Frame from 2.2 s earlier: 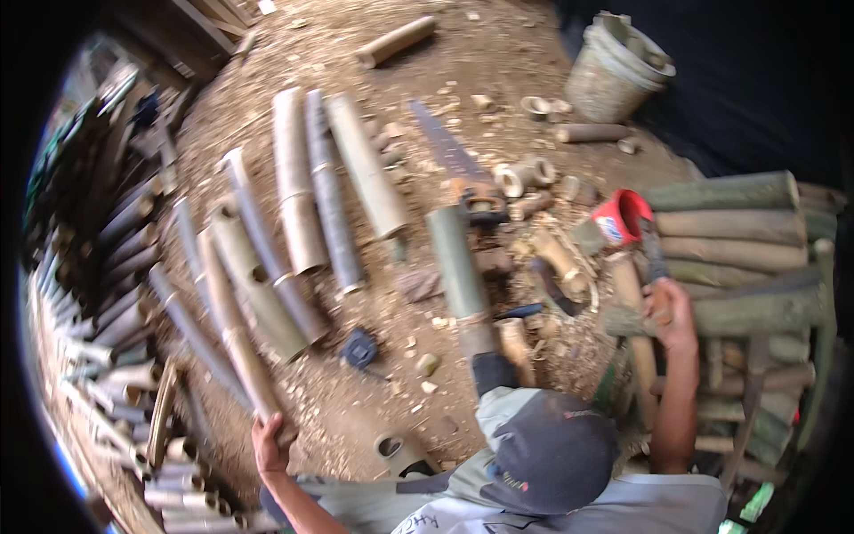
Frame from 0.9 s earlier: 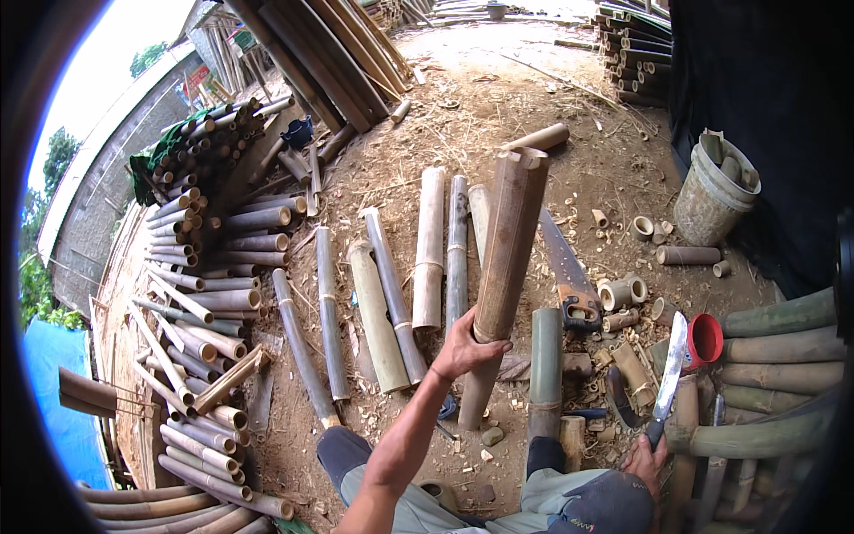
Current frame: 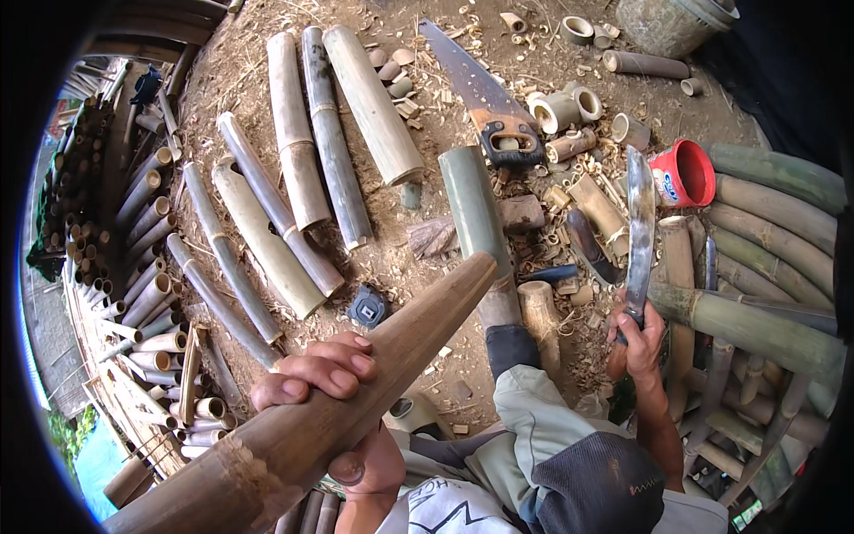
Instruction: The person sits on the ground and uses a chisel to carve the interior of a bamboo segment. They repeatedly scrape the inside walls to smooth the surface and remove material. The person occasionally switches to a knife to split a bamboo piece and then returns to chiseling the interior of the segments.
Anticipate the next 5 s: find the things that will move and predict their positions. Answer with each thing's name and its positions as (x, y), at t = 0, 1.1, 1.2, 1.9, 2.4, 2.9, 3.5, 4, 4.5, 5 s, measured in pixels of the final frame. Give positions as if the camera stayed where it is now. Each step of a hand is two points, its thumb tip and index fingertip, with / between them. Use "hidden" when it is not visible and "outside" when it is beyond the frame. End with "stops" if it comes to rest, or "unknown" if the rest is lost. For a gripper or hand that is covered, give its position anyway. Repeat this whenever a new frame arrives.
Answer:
long brown bamboo pole: (334, 400) (370, 350) (366, 349) (344, 130) (357, 139) stops
machete with wooden handle: (638, 254) (560, 244) (598, 238) (601, 243) (468, 195) (424, 250) (423, 258) (420, 257) (427, 257) (427, 225)
frayed wooden club mallet: (540, 324) (540, 324) (540, 324) (540, 324) (547, 324) (553, 324) (621, 209) (664, 140) (670, 141) (675, 187)
left hand: (364, 491)/(285, 386) (396, 467)/(305, 377) (393, 470)/(303, 380) (431, 181)/(396, 175) (497, 245)/(492, 242) (408, 263)/(370, 266) (403, 271)/(366, 273) (406, 266)/(363, 281) (414, 270)/(367, 281) (411, 235)/(367, 231)
right hand: (622, 312)/(620, 293) (597, 247)/(606, 240) (623, 246)/(632, 240) (634, 302)/(640, 248) (506, 299)/(545, 235) (560, 370)/(566, 349) (610, 309)/(622, 228) (641, 135)/(669, 77) (630, 207)/(660, 137) (656, 234)/(664, 175)

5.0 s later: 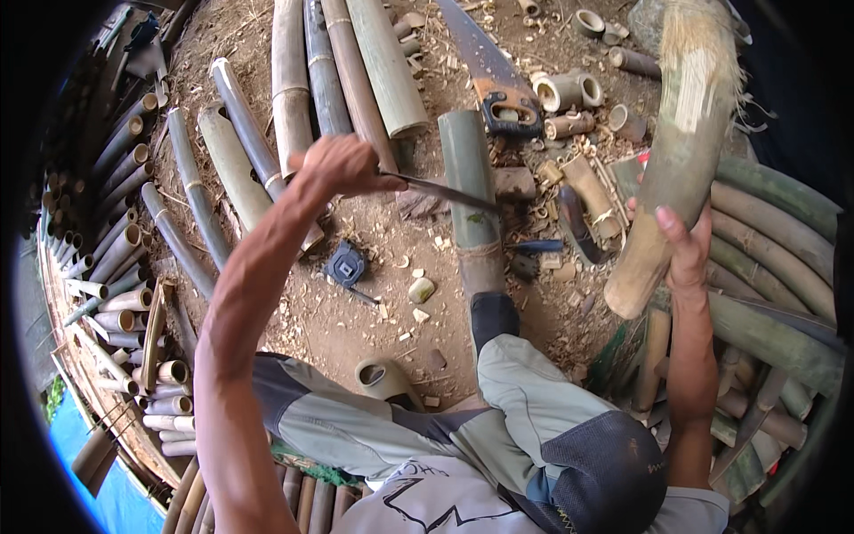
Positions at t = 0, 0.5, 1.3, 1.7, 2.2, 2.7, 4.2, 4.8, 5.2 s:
machete with wooden handle: (414, 183) (414, 279) (390, 269) (404, 266) (427, 255) (407, 257) (418, 251) (417, 257) (421, 263)
frayed wooden club mallet: (678, 160) (599, 189) (518, 259) (504, 300) (520, 387) (520, 293) (468, 405) (515, 315) (616, 261)
left hand: (396, 191)/(349, 185) (375, 296)/(367, 283) (369, 281)/(361, 275) (372, 276)/(362, 271) (375, 269)/(366, 264) (376, 267)/(366, 261) (377, 263)/(366, 257) (408, 284)/(377, 272) (398, 273)/(372, 262)
right hand: (654, 204)/(661, 156) (594, 258)/(620, 185) (548, 261)/(517, 236) (546, 296)/(519, 266) (541, 325)/(517, 307) (560, 305)/(546, 268) (534, 335)/(523, 302) (568, 369)/(581, 319) (601, 328)/(608, 290)

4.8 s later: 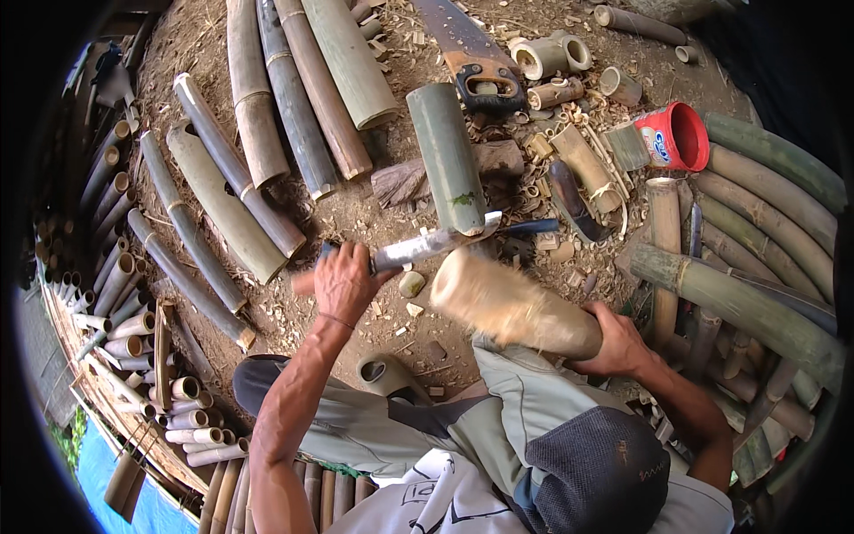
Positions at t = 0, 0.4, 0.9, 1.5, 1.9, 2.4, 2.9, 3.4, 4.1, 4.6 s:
machete with wooden handle: (407, 251) (412, 257) (389, 203) (382, 210) (382, 217) (381, 241) (396, 253) (388, 247) (391, 208) (393, 211)
frayed wooden club mallet: (514, 307) (619, 245) (639, 188) (650, 125) (620, 117) (643, 132) (489, 341) (519, 253) (626, 184) (631, 146)
left hand: (400, 281)/(367, 270) (389, 271)/(361, 261) (359, 218)/(315, 226) (358, 223)/(314, 238) (362, 225)/(312, 241) (360, 255)/(332, 252) (363, 277)/(353, 263) (366, 266)/(351, 255) (368, 222)/(325, 234) (371, 225)/(322, 241)
right hand: (571, 364)/(585, 308) (605, 322)/(614, 277) (637, 268)/(635, 191) (588, 150)/(629, 86) (560, 136)/(587, 70) (584, 172)/(622, 108) (534, 272)/(522, 229) (548, 248)/(517, 209) (595, 236)/(612, 166) (552, 186)/(586, 115)

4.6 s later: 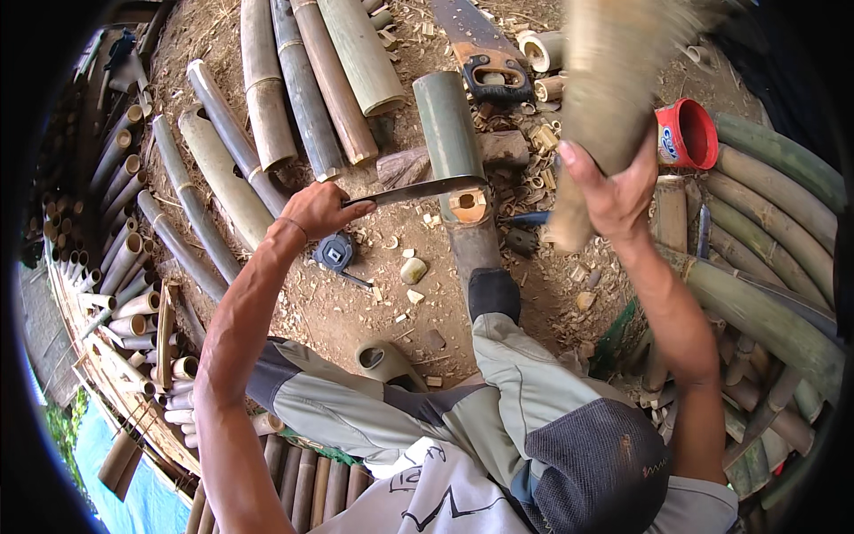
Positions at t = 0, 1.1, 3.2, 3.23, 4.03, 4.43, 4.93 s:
machete with wooden handle: (398, 195) (326, 115) (331, 94) stops
frayed wooden club mallet: (607, 100) (567, 279) (537, 334) stops
short carving knife with dark handle: (564, 180) (564, 180) (743, 221) (753, 220) (696, 143) (534, 185) (479, 248)
left hand: (375, 209)/(327, 223) (333, 157)/(310, 154) (486, 237)/(456, 215) (485, 238)/(454, 215) (541, 288)/(533, 259) (506, 224)/(555, 230) (483, 246)/(490, 278)
right hand: (553, 171)/(589, 103) (559, 330)/(593, 291) (705, 234)/(716, 218) (715, 237)/(724, 213) (680, 209)/(679, 161) (548, 229)/(537, 206) (490, 280)/(485, 253)

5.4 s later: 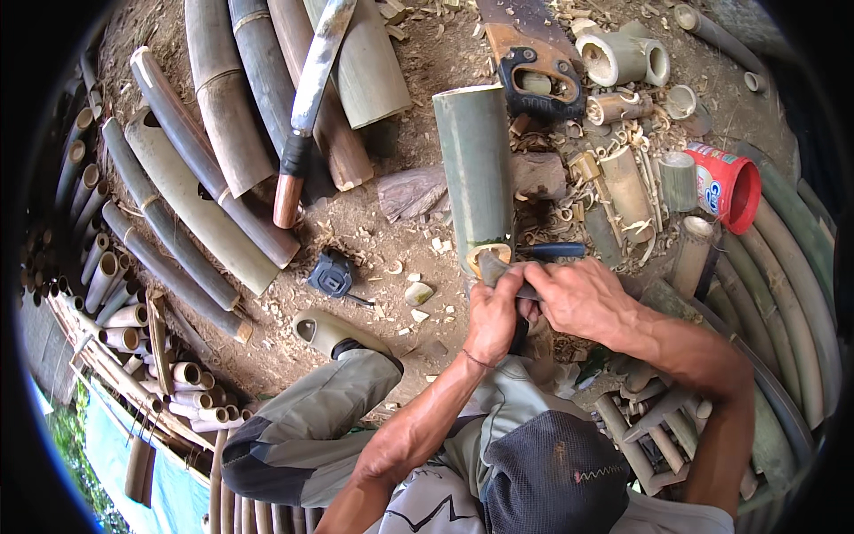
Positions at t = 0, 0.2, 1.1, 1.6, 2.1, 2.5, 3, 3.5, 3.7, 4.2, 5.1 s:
short carving knife with dark handle: (520, 282) (560, 243) (530, 293) (438, 312) (435, 321) (486, 283) (499, 316) (459, 318) (493, 322) (479, 321) (448, 225)
left hand: (514, 267)/(535, 274) (485, 256)/(510, 253) (535, 344)/(529, 299) (427, 342)/(411, 322) (427, 351)/(412, 329) (441, 286)/(443, 281) (480, 362)/(474, 342) (418, 348)/(420, 331) (450, 353)/(448, 337) (448, 359)/(451, 336) (465, 252)/(451, 242)
right hand: (545, 296)/(532, 271) (527, 279)/(523, 266) (524, 288)/(533, 279) (442, 292)/(428, 314) (439, 285)/(423, 308) (498, 255)/(481, 260) (495, 293)/(482, 302) (473, 300)/(457, 307) (489, 294)/(474, 299) (484, 301)/(472, 307) (491, 243)/(476, 245)

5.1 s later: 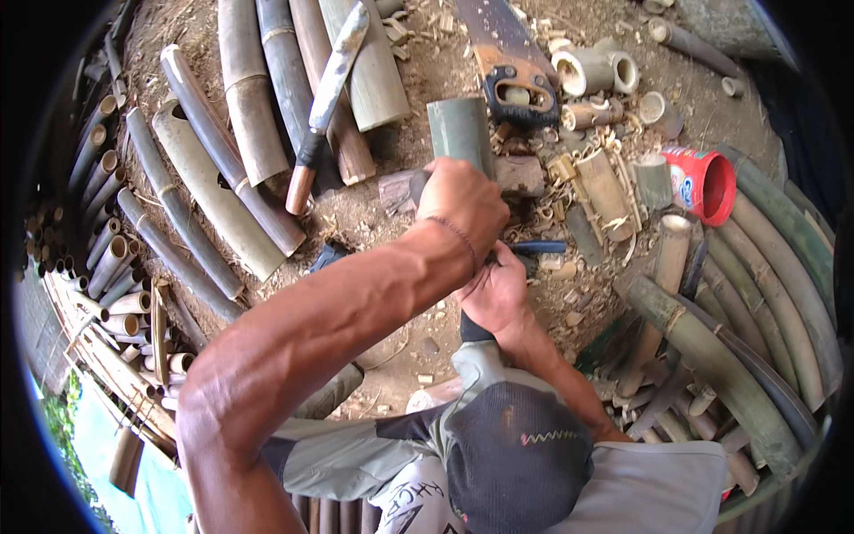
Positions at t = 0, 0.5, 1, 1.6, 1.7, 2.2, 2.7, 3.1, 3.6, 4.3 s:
short carving knife with dark handle: (447, 214) (447, 256) (491, 299) (526, 261) (551, 243) (525, 254) (514, 267) (525, 266) (540, 210) (479, 299)
left hand: (460, 236)/(449, 227) (447, 254)/(437, 252) (481, 360)/(444, 329) (507, 243)/(527, 247) (489, 237)/(510, 235) (499, 242)/(517, 249) (508, 254)/(520, 253) (512, 244)/(526, 253) (479, 239)/(508, 232) (474, 276)/(474, 295)
right hand: (484, 233)/(470, 232) (491, 242)/(475, 242) (491, 296)/(475, 280) (530, 275)/(523, 258) (516, 265)/(519, 265) (525, 276)/(522, 266) (530, 275)/(524, 255) (529, 275)/(521, 255) (524, 258)/(525, 255) (473, 312)/(478, 283)

